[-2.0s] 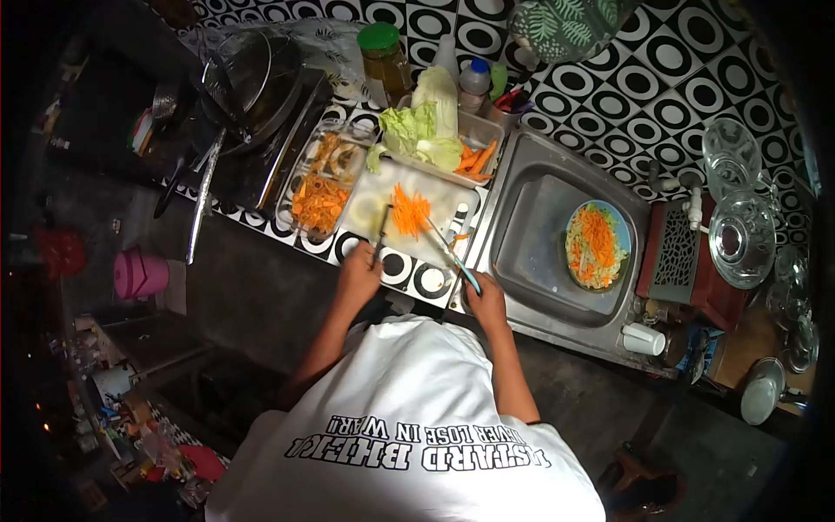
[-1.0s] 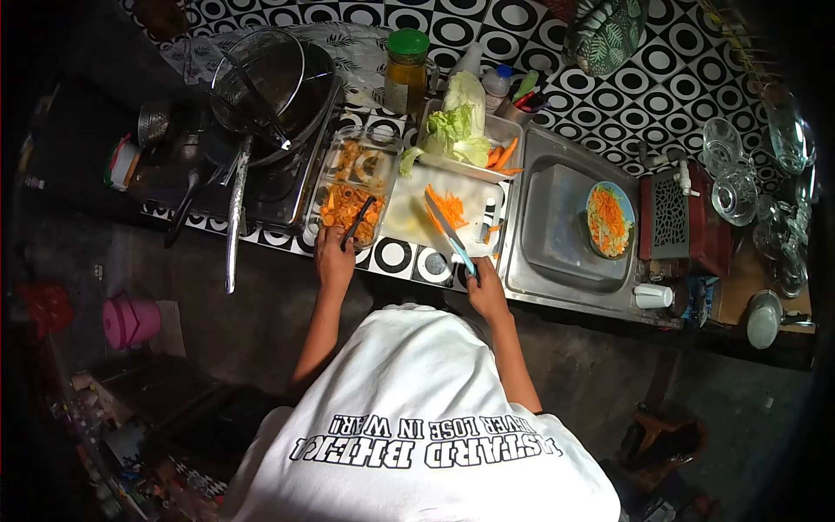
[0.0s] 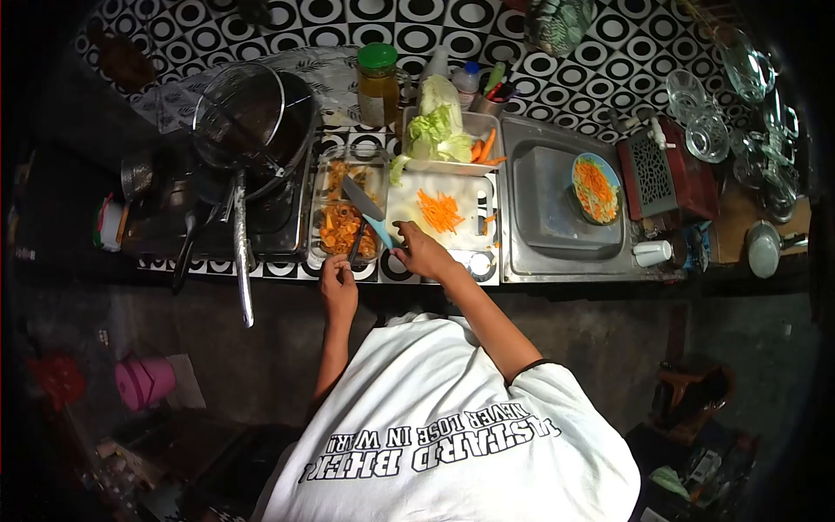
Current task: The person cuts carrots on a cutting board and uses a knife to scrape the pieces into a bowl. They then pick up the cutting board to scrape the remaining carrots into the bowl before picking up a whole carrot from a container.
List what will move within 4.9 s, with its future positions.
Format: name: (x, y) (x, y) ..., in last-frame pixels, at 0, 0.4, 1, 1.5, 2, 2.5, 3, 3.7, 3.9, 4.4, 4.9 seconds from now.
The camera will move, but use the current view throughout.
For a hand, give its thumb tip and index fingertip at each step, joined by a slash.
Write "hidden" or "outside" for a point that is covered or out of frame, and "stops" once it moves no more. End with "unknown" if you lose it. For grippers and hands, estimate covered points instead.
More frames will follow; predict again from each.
white plastic cutting board: (441, 211) (439, 211) (439, 220) (444, 239) (474, 246) (496, 259) (448, 256) (456, 220) (423, 201) (355, 205) (438, 214)
pile of julienned carrot sticks: (440, 211) (440, 211) (441, 221) (449, 242) (485, 250) (502, 260) (450, 255) (469, 225) (430, 202) (374, 200) (446, 210)
left hand: (345, 267)/(343, 257) (399, 269)/(401, 262) (400, 288)/(402, 282) (396, 277)/(396, 275) (443, 270)/(440, 259) (459, 285)/(454, 273) (414, 297)/(407, 282) (407, 253)/(401, 233) (371, 252)/(364, 229) (312, 262)/(306, 240) unknown
right hand: (399, 250)/(400, 226) (480, 256)/(481, 230) (475, 269)/(482, 255) (475, 303)/(483, 289) (513, 308)/(520, 290) (556, 286)/(555, 277) (540, 250)/(540, 247) (552, 244)/(522, 241) (460, 266)/(459, 242) (373, 274)/(370, 246) (470, 255)/(462, 259)

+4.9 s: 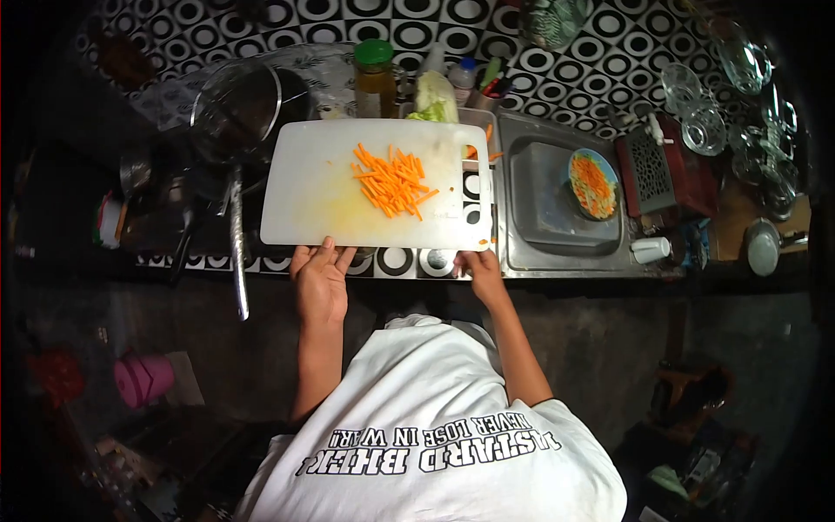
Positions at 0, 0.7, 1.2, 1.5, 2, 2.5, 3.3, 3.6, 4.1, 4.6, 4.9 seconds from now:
white plastic cutting board: (435, 210) (533, 225) (576, 243) (587, 229) (561, 214) (595, 196) (593, 209) (589, 208) (577, 213) (572, 220) (573, 222)
knife with light blue handle: hidden (606, 211) (621, 204) (640, 197) (631, 201) (596, 221) (594, 216) (593, 206) (590, 204) (602, 193) (602, 189)
pile of julienned carrot sticks: (428, 203) (501, 217) (542, 238) (552, 223) (538, 214) (568, 183) (567, 193) (565, 185) (561, 182) (558, 181) (547, 183)
right hand: (465, 250)/(456, 253) (596, 263)/(591, 259) (625, 249)/(617, 252) (638, 242)/(635, 246) (639, 233)/(621, 234) (627, 263)/(626, 246) (627, 248)/(626, 233) (625, 239)/(624, 224) (622, 234)/(623, 219) (629, 222)/(627, 210) (629, 218)/(616, 217)

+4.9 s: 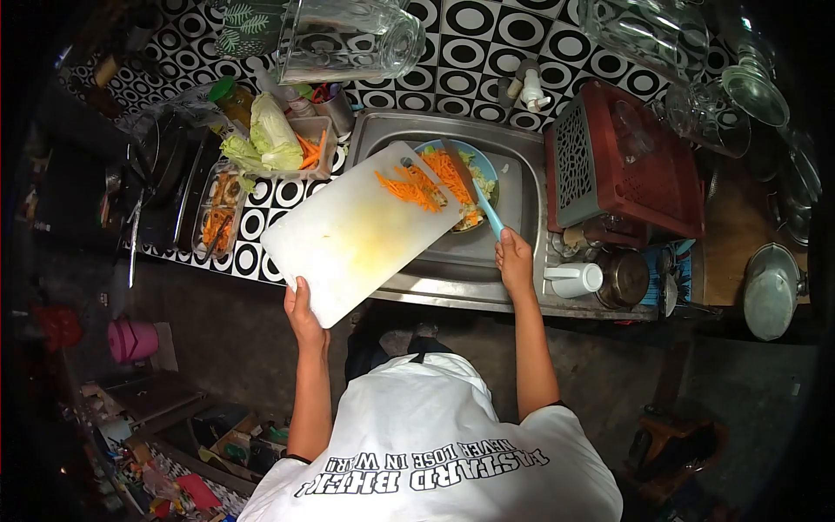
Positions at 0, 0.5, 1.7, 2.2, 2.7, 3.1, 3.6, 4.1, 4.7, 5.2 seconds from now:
white plastic cutting board: (363, 232) (369, 229) (379, 225) (376, 225) (368, 223) (355, 227) (295, 230) (253, 233) (257, 246) (282, 236)
knife with light blue handle: (476, 191) (468, 197) (466, 204) (479, 197) (497, 190) (494, 190) (384, 238) (342, 260) (347, 284) (329, 277)
pile of julienned carrot sticks: (412, 188) (421, 184) (451, 183) stops
left hand: (300, 278)/(304, 260) (303, 275)/(310, 257) (312, 269)/(319, 253) (300, 269)/(309, 252) (295, 266)/(303, 251) (280, 272)/(290, 258) (226, 269)/(239, 256) (189, 254)/(202, 243) (194, 254)/(207, 248) (216, 235)/(229, 231)
right hand: (503, 229)/(490, 228) (501, 242)/(495, 225) (499, 248)/(496, 229) (530, 225)/(511, 230) (524, 228)/(520, 214) (517, 241)/(521, 225) (400, 293)/(390, 281) (339, 308)/(336, 296) (336, 323)/(339, 315) (327, 311)/(316, 305)

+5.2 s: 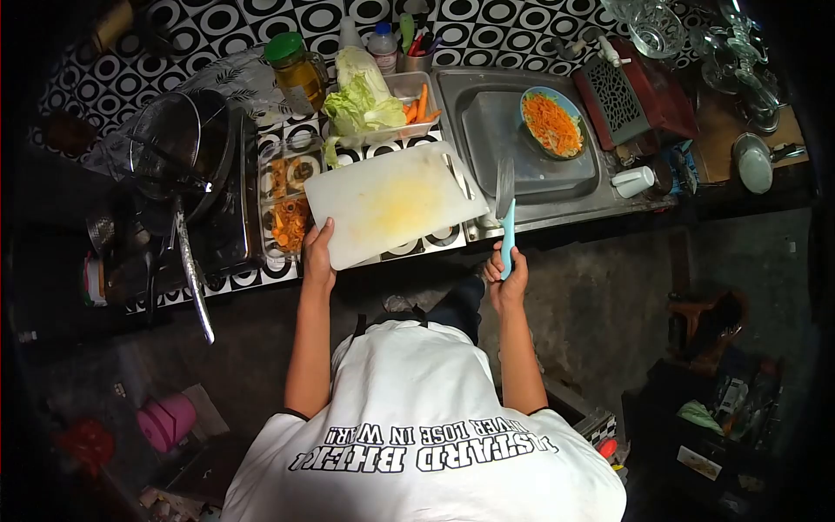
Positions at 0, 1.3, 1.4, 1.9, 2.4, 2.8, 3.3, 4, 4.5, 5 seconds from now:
white plastic cutting board: (395, 204) (422, 213) (423, 212) (423, 212) (422, 211) (405, 207) (390, 201) stops
knife with light blue handle: (508, 215) (511, 208) (513, 204) (497, 192) (499, 191) (486, 185) (469, 187) (450, 221) (455, 216) (431, 206)
left hand: (330, 218)/(337, 211) (359, 215)/(367, 215) (361, 214)/(369, 214) (358, 230)/(349, 223) (328, 228)/(323, 214) (331, 229)/(324, 210) (331, 229)/(325, 210) (330, 229)/(326, 211) (330, 232)/(325, 213) (363, 235)/(365, 222)
right hand: (516, 248)/(498, 248) (514, 243)/(508, 238) (511, 240)/(509, 235) (503, 227)/(509, 225) (496, 227)/(505, 226) (480, 223)/(487, 221) (468, 218)/(470, 217) (458, 261)/(462, 258) (460, 255)/(464, 254) (450, 243)/(454, 228)

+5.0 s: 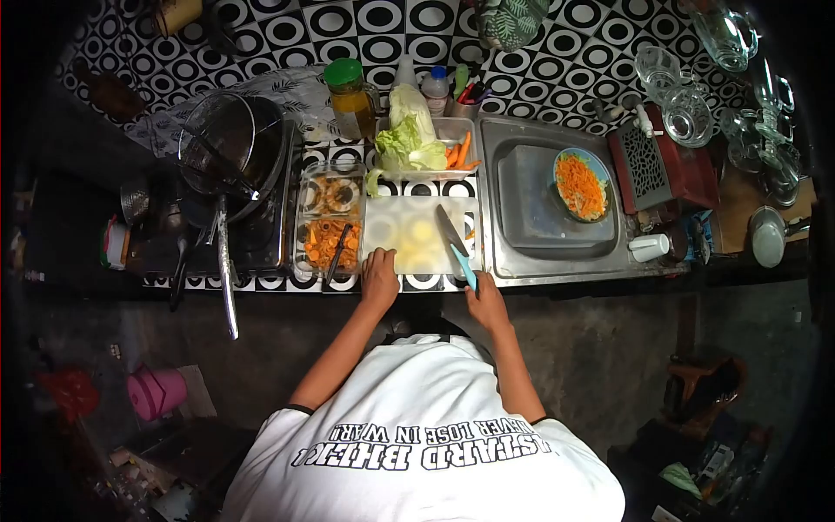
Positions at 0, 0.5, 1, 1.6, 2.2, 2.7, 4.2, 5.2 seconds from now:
knife with light blue handle: (457, 248) (456, 238) (442, 233) stops
left hand: (391, 266)/(394, 254) (412, 276)/(404, 246) (414, 274)/(406, 245) (353, 235)/(353, 222) (378, 234)/(378, 224) (420, 145)/(422, 125) (422, 123)/(385, 104) (418, 122)/(380, 106)
right hand: (469, 287)/(475, 273) (480, 275)/(482, 259) (459, 270)/(459, 250) (465, 240)/(471, 225) (452, 151)/(454, 141) (437, 175)/(438, 150) (452, 155)/(449, 147) (428, 177)/(429, 165)

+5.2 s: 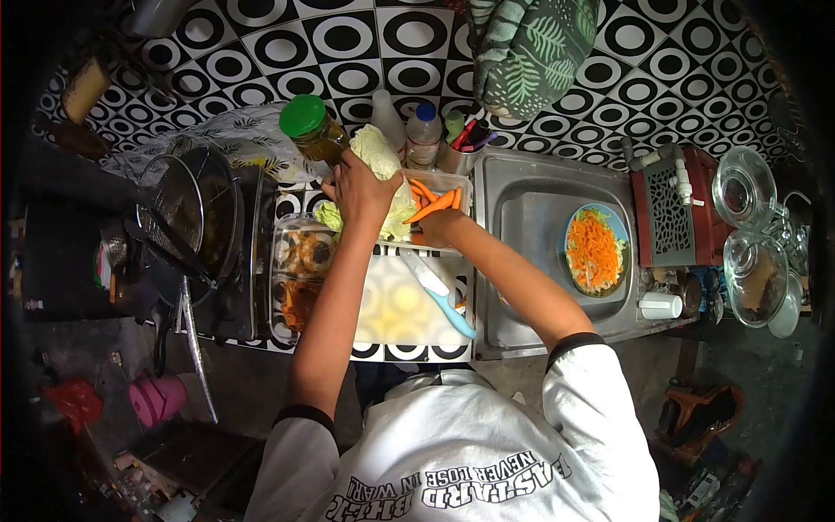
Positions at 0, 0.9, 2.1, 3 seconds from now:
whole carrot: hidden (429, 210) (379, 287) (296, 307)
left hand: (400, 178)/(352, 157) (400, 175)/(354, 154) (380, 286)/(384, 275) (304, 316)/(297, 313)
right hand: (415, 237)/(418, 217) (442, 223)/(439, 208) (444, 291)/(452, 296) (315, 274)/(318, 264)

